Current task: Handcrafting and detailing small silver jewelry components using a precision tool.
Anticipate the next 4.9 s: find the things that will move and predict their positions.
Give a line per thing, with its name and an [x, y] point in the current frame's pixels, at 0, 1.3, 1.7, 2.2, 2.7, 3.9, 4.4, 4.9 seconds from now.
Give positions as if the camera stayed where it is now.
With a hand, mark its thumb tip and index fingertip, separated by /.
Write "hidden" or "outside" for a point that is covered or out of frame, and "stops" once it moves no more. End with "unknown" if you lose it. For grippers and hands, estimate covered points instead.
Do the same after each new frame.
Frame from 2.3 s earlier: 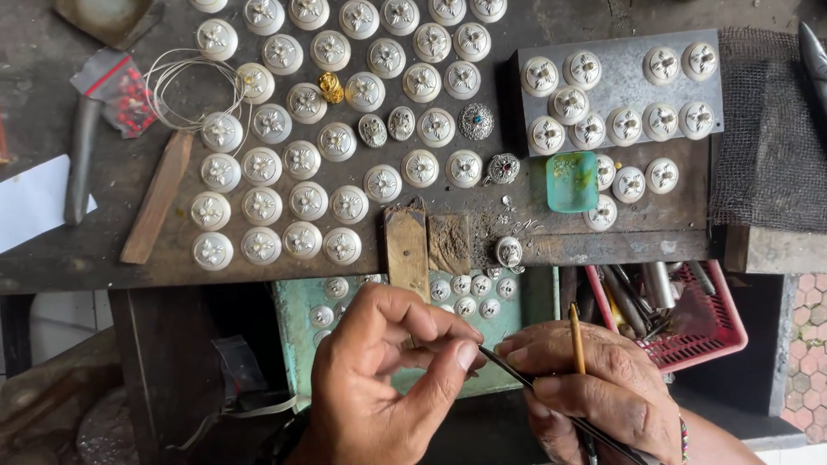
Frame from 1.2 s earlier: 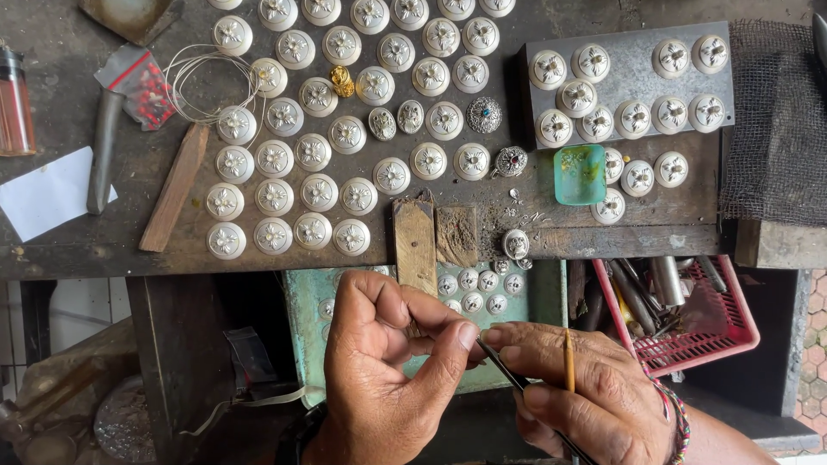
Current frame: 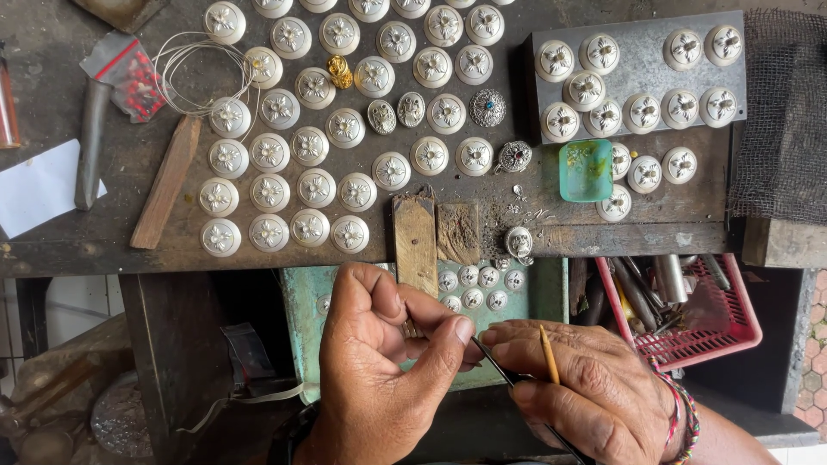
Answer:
dark metal tweezers: [530, 400] [526, 400] [527, 402] [538, 399] [540, 399] [554, 403] [577, 402] [595, 394]
thin brush with wooden tip: [556, 381] [554, 380] [552, 380] [569, 384] [564, 377] [567, 372] [583, 370] [598, 360]
left hand: [463, 323]/[399, 317] [458, 322]/[391, 314] [458, 322]/[391, 315] [457, 325]/[391, 317] [456, 322]/[391, 314] [462, 325]/[394, 317] [462, 324]/[398, 323] [466, 320]/[416, 329]
right hand: [526, 406]/[518, 379] [526, 408]/[518, 387] [524, 410]/[517, 391] [523, 412]/[528, 394] [518, 404]/[523, 390] [544, 408]/[528, 389] [539, 398]/[537, 381] [557, 384]/[559, 366]

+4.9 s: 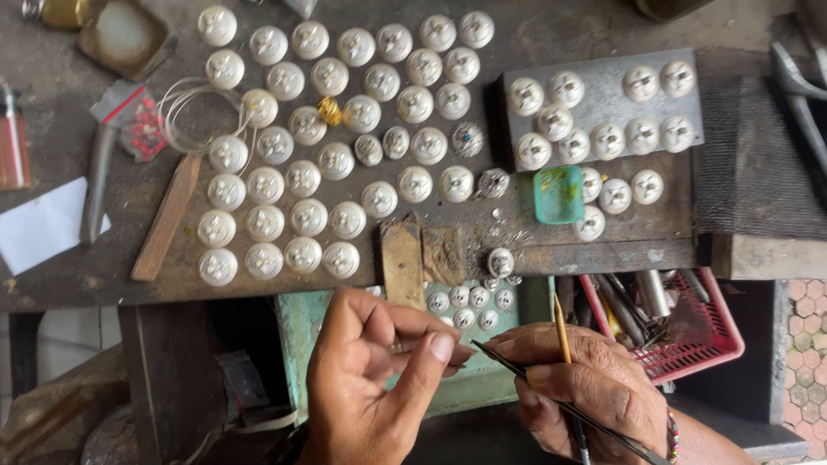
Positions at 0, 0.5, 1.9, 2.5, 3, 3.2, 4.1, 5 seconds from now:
dark metal tweezers: [566, 404] [588, 342] [540, 327] [535, 318] stops
thin brush with wooden tip: [569, 372] [593, 315] [573, 316] [563, 305] [566, 306] [563, 305] [561, 308] [566, 312]
left hand: [445, 339]/[400, 349] [492, 337]/[463, 362] [479, 324]/[471, 342] [476, 329]/[465, 352] [478, 327]/[465, 346] [476, 328]/[467, 346] [478, 330]/[464, 348] [471, 327]/[468, 347]
right hand: [532, 397]/[534, 379] [543, 327]/[563, 308] [518, 341]/[540, 309] [512, 330]/[527, 298] [513, 335]/[531, 301] [513, 331]/[529, 297] [510, 337]/[527, 301] [516, 341]/[530, 303]

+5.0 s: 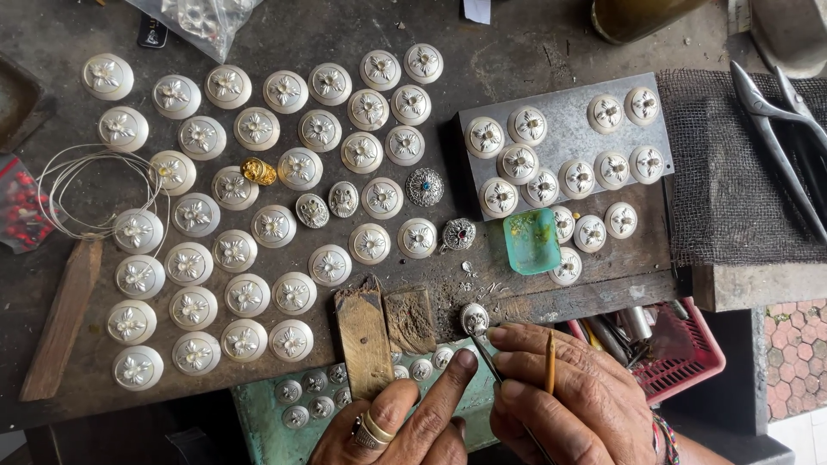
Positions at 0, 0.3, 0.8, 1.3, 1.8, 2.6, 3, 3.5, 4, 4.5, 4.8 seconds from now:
dark metal tweezers: [512, 400] [511, 400] [510, 400] [509, 396] [512, 396] [756, 442] outside [811, 414] outside outside outside
thin brush with wooden tip: [549, 390] [545, 388] [544, 387] [543, 384] [556, 392] [726, 405] outside [807, 417] outside outside outside
left hand: [444, 411]/[443, 429] [443, 410]/[442, 426] [441, 410]/[441, 429] [441, 410]/[441, 425] [440, 408]/[439, 427] [494, 463]/outside outside outside outside outside outside
right hand: [496, 425]/[508, 385] [491, 422]/[506, 383] [489, 423]/[503, 384] [489, 417]/[504, 379] [500, 430]/[513, 387] [657, 397]/[651, 393] [755, 393]/[784, 384] [737, 372]/[761, 355] outside outside/[784, 430] [824, 415]/[761, 361]

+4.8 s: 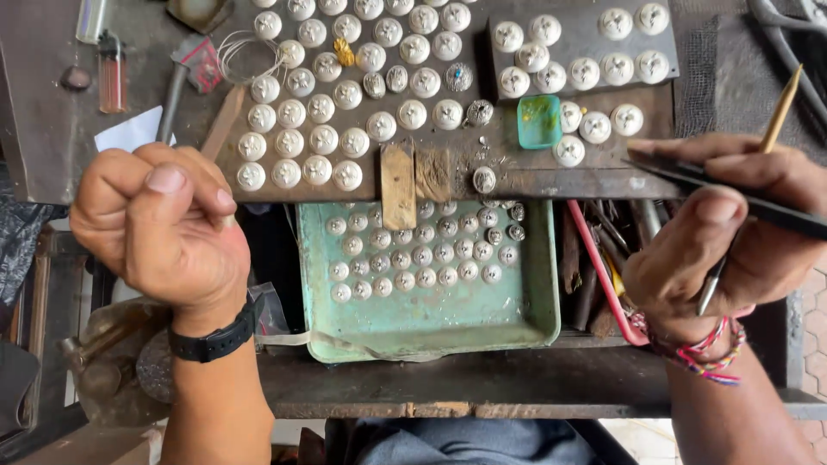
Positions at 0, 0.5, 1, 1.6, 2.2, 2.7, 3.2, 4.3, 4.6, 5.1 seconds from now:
dark metal tweezers: [734, 195] [649, 235] [643, 261] [651, 268] outside [752, 89] [743, 111] stops
thin brush with wooden tip: [747, 191] [632, 217] [634, 235] [644, 247] outside [781, 129] [763, 111] stops
steel pliers: [795, 39] [795, 39] [795, 39] [795, 39] [795, 39] [795, 39] [794, 55] outside [626, 219] [529, 294]
coil of thin silver wire: [248, 58] [248, 58] [257, 51] [260, 50] [136, 61] hidden hidden hidden hidden hidden
left hand: [174, 180]/[170, 209] [99, 148]/[96, 162] [235, 75]/[244, 29] [233, 52]/[242, 36] [173, 17]/[188, 35] [468, 302]/[458, 307] [453, 325]/[485, 329] [520, 279]/[527, 274] [490, 268]/[492, 261] [466, 269]/[462, 277]
right hand: [720, 187]/[692, 173] [594, 227]/[627, 206] [596, 230]/[606, 208] [600, 220]/[604, 213] outside outside outside outside [586, 224]/[605, 213] [491, 247]/[513, 249]

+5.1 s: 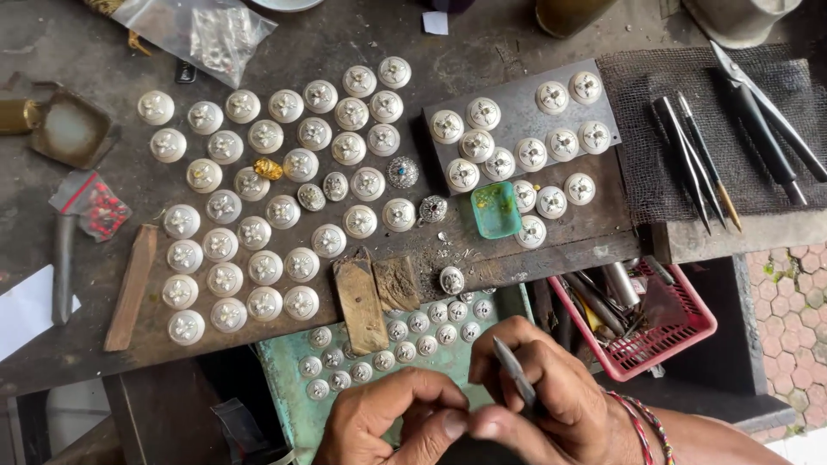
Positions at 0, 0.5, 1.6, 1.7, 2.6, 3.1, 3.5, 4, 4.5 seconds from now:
steel pliers: [523, 385] [486, 375] [478, 381] [478, 387] [473, 400] [480, 399] [484, 411] [474, 387] [480, 404]
left hand: [463, 416]/[459, 415] [359, 444]/[373, 417] [351, 464]/[355, 448] outside/[357, 453] outside outside outside outside/[352, 463] outside
right hand: [494, 428]/[514, 407] [469, 437]/[470, 401] [451, 447]/[457, 411] [453, 455]/[457, 418] outside/[452, 447] outside/[472, 452] outside [456, 462]/[461, 434] [475, 449]/outside

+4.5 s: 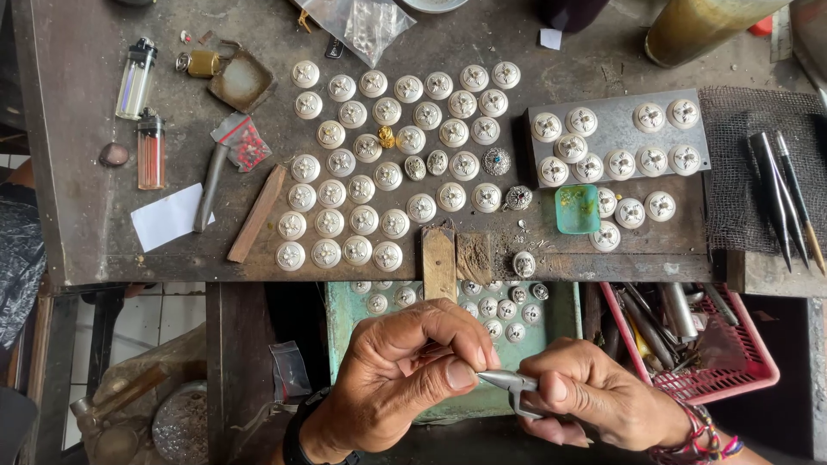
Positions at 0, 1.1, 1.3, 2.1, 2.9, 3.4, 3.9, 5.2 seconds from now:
steel pliers: [527, 387] [527, 376] [517, 364] [526, 370] [530, 371] [543, 383] [529, 405] [523, 368]
left hand: [469, 369]/[474, 366] [464, 365]/[472, 362] [456, 357]/[459, 353] [468, 366]/[472, 357] [476, 369]/[476, 362] [483, 388]/[493, 385] [481, 418]/[486, 409] [457, 357]/[449, 350]
right hand: [551, 386]/[563, 428] [545, 386]/[546, 413] [531, 389]/[514, 375] [540, 387]/[528, 383] [541, 388]/[533, 387] [564, 393]/[546, 392] [551, 405]/[556, 408] [547, 391]/[540, 396]

